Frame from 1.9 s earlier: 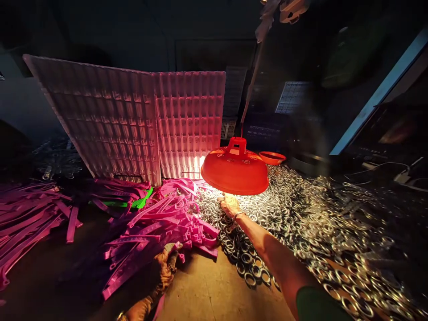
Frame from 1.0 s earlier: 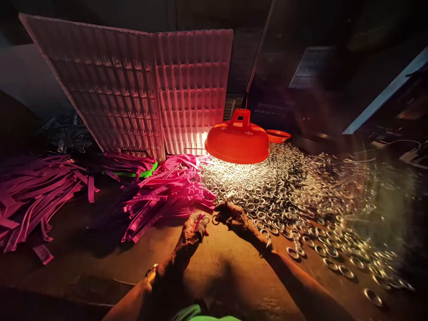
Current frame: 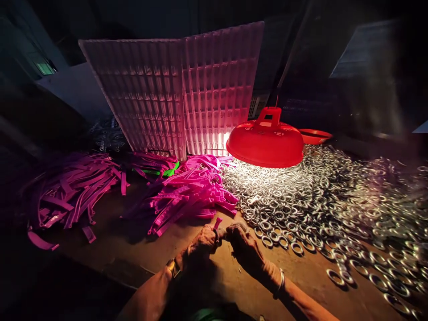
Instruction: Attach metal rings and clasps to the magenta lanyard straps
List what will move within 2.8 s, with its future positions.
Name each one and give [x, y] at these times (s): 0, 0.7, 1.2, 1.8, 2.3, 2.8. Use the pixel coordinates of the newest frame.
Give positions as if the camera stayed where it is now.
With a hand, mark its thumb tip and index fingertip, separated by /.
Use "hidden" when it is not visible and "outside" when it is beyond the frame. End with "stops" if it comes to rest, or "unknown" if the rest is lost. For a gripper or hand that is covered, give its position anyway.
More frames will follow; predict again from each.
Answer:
magenta lanyard strap: [217, 226] [226, 227] [215, 250] [196, 287] [233, 294] outside
silver metal ring: [223, 235] [232, 229] [232, 239] [231, 253] [239, 285] hidden
right hand: [233, 242]/[226, 237] [232, 222]/[234, 227] unknown

